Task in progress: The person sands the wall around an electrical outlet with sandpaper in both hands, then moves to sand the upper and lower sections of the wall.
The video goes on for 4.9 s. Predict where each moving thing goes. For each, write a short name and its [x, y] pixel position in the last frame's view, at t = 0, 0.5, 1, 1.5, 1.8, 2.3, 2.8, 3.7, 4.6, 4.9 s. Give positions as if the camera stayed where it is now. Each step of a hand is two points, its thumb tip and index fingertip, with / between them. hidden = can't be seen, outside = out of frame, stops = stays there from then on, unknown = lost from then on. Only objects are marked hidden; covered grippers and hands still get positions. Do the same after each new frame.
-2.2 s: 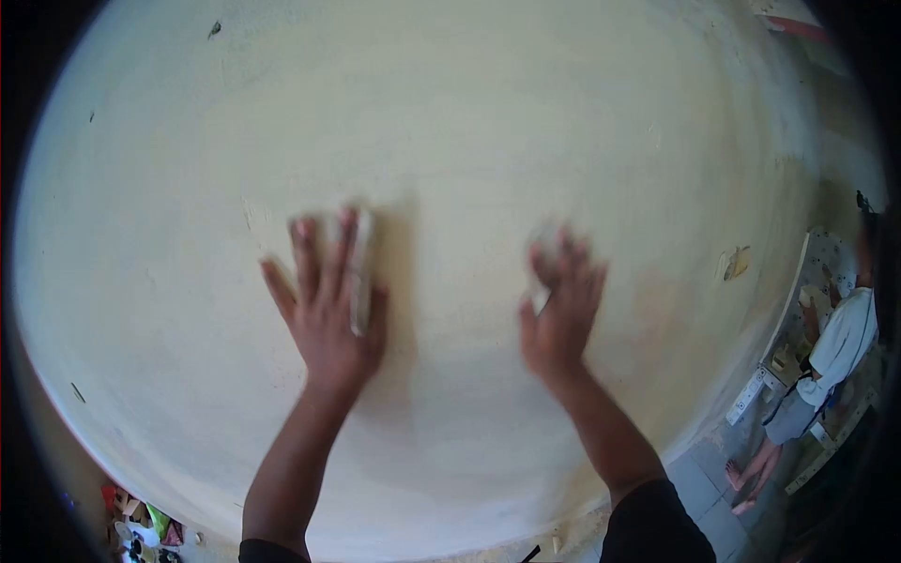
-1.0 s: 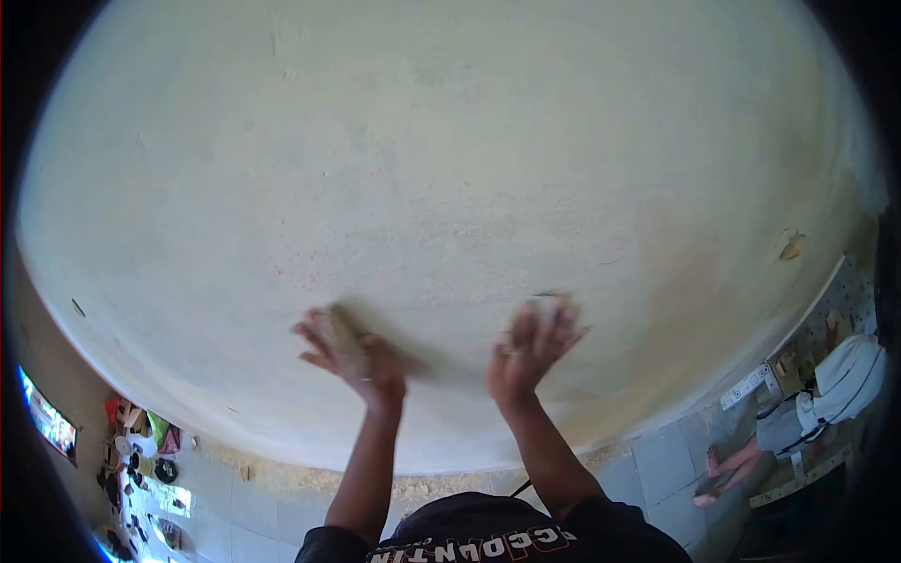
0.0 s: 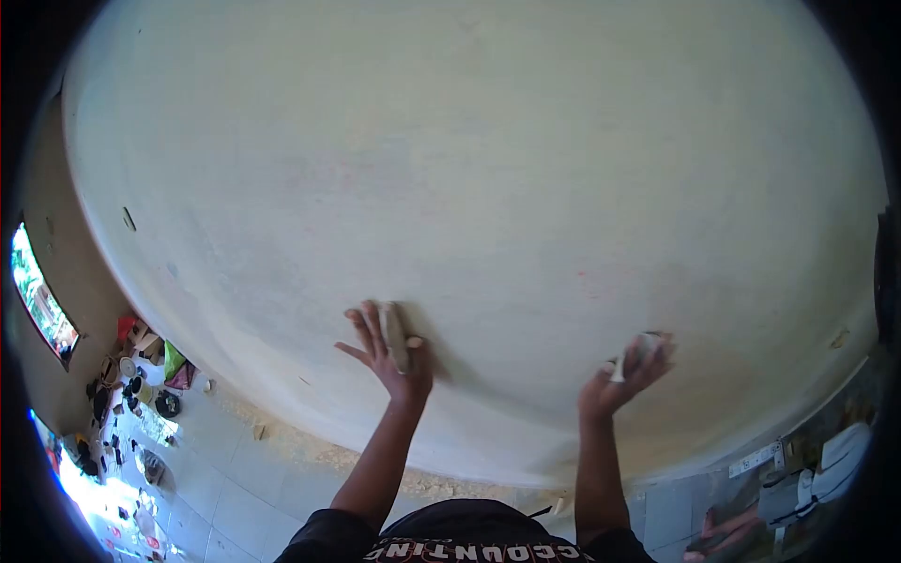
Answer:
folded gray sandpaper: [390, 335] [326, 323] [338, 321] [312, 325] [233, 295] [231, 299] [186, 258] [168, 245] [142, 239] [143, 239]
small folded gray sandpaper: [635, 355] [571, 379] [532, 382] [439, 367] [395, 349] [275, 310] [257, 277] [240, 263] [185, 250] [181, 252]
left hand: [421, 335]/[380, 302] [353, 321]/[324, 293] [363, 322]/[329, 294] [330, 327]/[305, 296] [248, 294]/[232, 274] [243, 302]/[229, 277] [195, 257]/[185, 238] [176, 244]/[169, 229] [146, 241]/[145, 225] [148, 241]/[145, 225]
right hand: [606, 365]/[639, 336] [553, 377]/[589, 359] [519, 375]/[557, 361] [419, 373]/[448, 351] [376, 347]/[414, 338] [263, 320]/[275, 298] [247, 292]/[258, 266] [231, 275]/[245, 249] [183, 254]/[189, 235] [178, 264]/[180, 243]

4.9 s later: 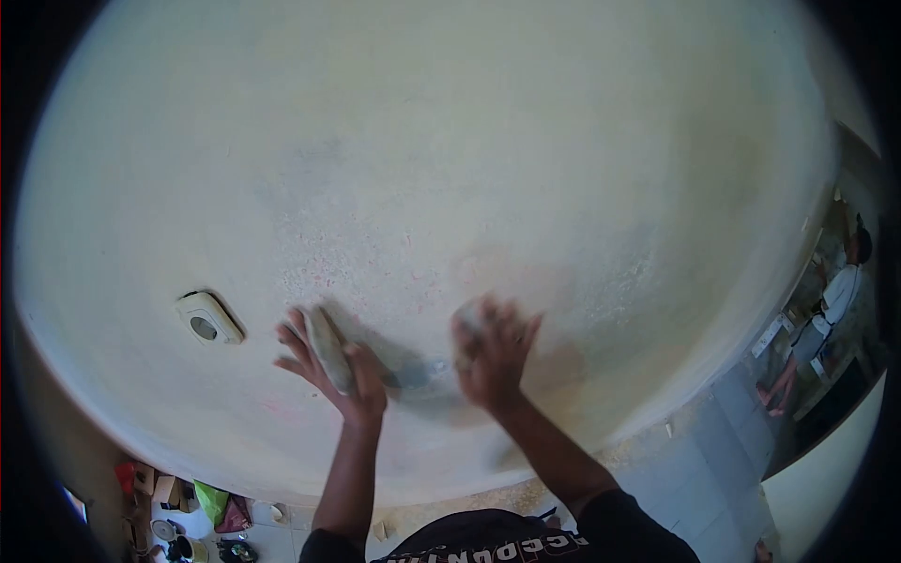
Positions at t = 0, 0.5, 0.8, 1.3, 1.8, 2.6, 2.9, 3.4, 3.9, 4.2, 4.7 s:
folded gray sandpaper: [324, 348] [340, 341] [379, 364] [377, 377] [377, 375] [377, 374] [377, 374] [378, 374] [346, 358] [317, 343] [238, 238]
small folded gray sandpaper: [474, 328] [552, 266] [488, 331] [555, 312] [462, 376] [459, 380] [505, 365] [454, 349] [480, 215] [446, 318] [460, 111]
left hand: [355, 345]/[307, 316] [368, 335]/[313, 308] [405, 360]/[356, 336] [404, 371]/[352, 347] unknown
right hand: [457, 354]/[461, 315] [523, 298]/[533, 255] [480, 356]/[474, 323] [517, 343]/[526, 306] [463, 387]/[446, 366] [461, 390]/[442, 369] [485, 375]/[486, 347] [466, 355]/[443, 333] [485, 256]/[450, 220] [466, 316]/[423, 307] [466, 178]/[422, 121]

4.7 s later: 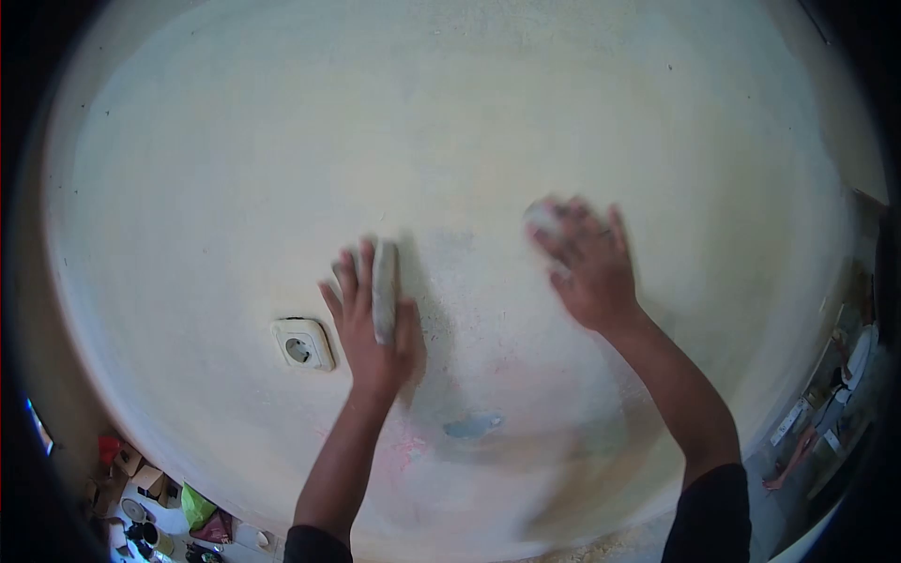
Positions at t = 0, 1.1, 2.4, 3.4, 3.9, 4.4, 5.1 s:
folded gray sandpaper: [377, 286] [332, 152] [200, 270] [230, 375] [213, 385] [236, 393] [212, 390]
small folded gray sandpaper: [552, 229] [623, 233] [414, 330] [338, 421] [398, 436] [358, 438] [363, 440]
left hand: [406, 297]/[382, 249] [348, 175]/[350, 125] [217, 291]/[205, 258] [246, 388]/[223, 364] [225, 390]/[206, 377] [252, 404]/[229, 389] [226, 398]/[208, 389]
right hand: [548, 276]/[528, 233] [592, 276]/[592, 226] [391, 343]/[396, 305] [327, 431]/[327, 409] [373, 446]/[378, 424] [341, 445]/[340, 424] [354, 450]/[349, 429]

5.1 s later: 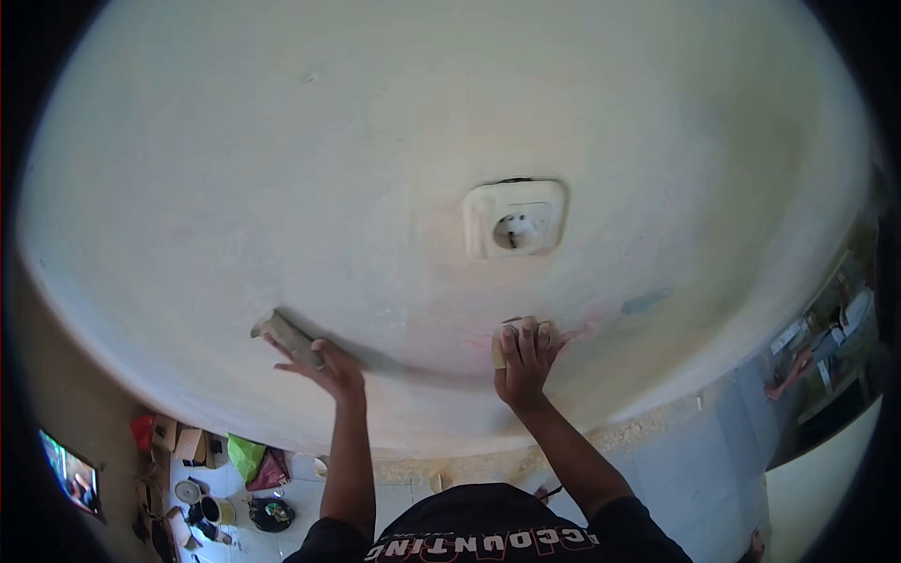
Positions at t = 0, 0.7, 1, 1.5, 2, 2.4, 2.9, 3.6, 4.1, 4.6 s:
folded gray sandpaper: [286, 336] [230, 291] [251, 308] [216, 280] [217, 301] [143, 282] [150, 298] [151, 316] [144, 315] [113, 287]
small folded gray sandpaper: [514, 341] [395, 311] [384, 345] [382, 294] [373, 294] [294, 257] [229, 266] [100, 180] [126, 223] [109, 224]
left hand: [315, 341]/[274, 335] [258, 294]/[228, 269] [278, 311]/[240, 292] [252, 288]/[213, 262] [242, 311]/[216, 283] [161, 283]/[142, 258] [158, 300]/[144, 278] [162, 319]/[148, 300] [157, 317]/[142, 301] [121, 288]/[112, 276]
right hand: [501, 355]/[497, 332] [402, 330]/[374, 304] [400, 353]/[368, 336] [391, 318]/[360, 289] [368, 324]/[349, 289] [293, 280]/[265, 236] [237, 293]/[202, 260] [121, 210]/[88, 192] [147, 258]/[114, 233] [129, 244]/[96, 228]

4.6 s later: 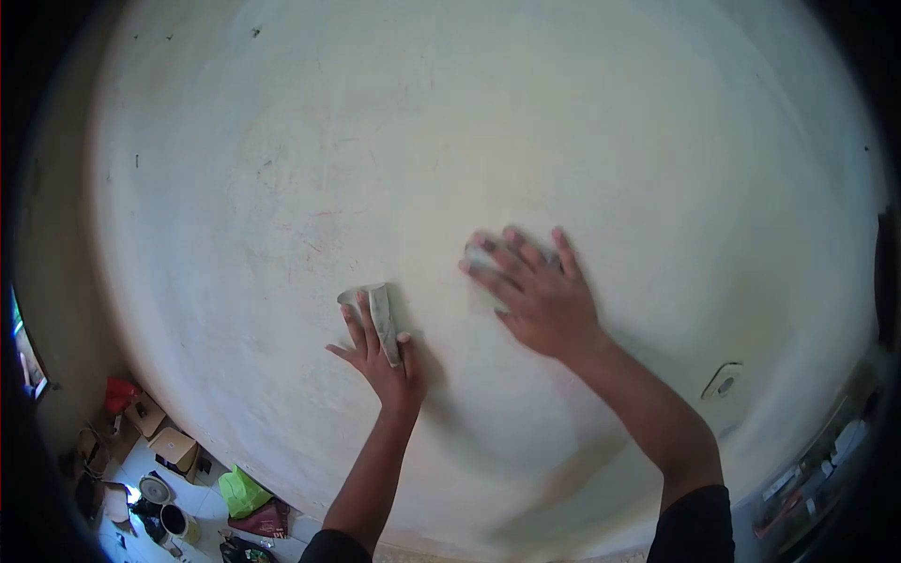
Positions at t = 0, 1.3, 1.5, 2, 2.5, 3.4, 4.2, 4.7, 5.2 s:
folded gray sandpaper: [373, 315] [348, 322] [305, 280] [355, 335] [355, 337] [529, 109] [717, 115] [765, 212] [762, 257]
small folded gray sandpaper: [493, 263] [395, 125] [434, 111] [368, 183] [476, 178] [706, 218] [803, 222] [795, 270] [776, 310]
left hand: [407, 329]/[369, 298] [377, 333]/[343, 304] [333, 287]/[302, 263] [381, 349]/[359, 320] [382, 349]/[353, 320] [548, 151]/[552, 96] [723, 144]/[728, 106] [761, 234]/[774, 205] [759, 280]/[765, 248]
right hand: [502, 302]/[478, 255] [406, 165]/[381, 123] [436, 154]/[417, 105] [391, 214]/[360, 179] [491, 225]/[466, 176] [686, 255]/[698, 211] [791, 231]/[805, 208] [780, 287]/[794, 263] [769, 335]/[776, 313]

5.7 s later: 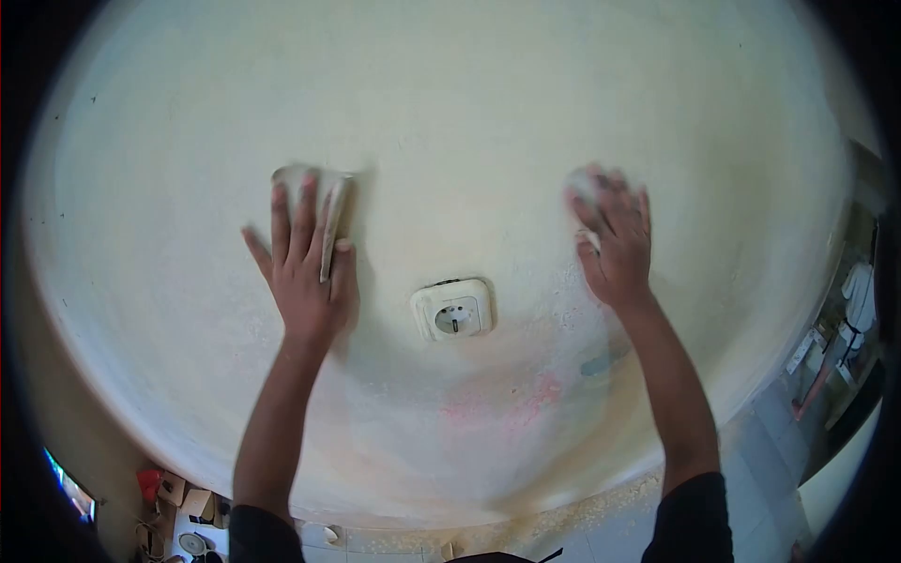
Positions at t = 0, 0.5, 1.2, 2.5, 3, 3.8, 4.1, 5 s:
folded gray sandpaper: [318, 208] [337, 363] [244, 410] [198, 387] [210, 403] [209, 403] [218, 407] [185, 373]
small folded gray sandpaper: [587, 200] [560, 334] [423, 399] [255, 386] [191, 360] [190, 361] [208, 377] [192, 353]
left hand: [342, 243]/[335, 192] [367, 369]/[328, 344] [259, 411]/[236, 410] [211, 395]/[196, 378] [222, 406]/[206, 390] [222, 405]/[203, 390] [226, 410]/[214, 393] [193, 379]/[183, 361]
right hand: [571, 245]/[562, 195] [535, 353]/[539, 321] [403, 400]/[419, 380] [255, 393]/[244, 372] [202, 367]/[182, 348] [202, 375]/[180, 359] [222, 389]/[195, 372] [205, 376]/[180, 352]

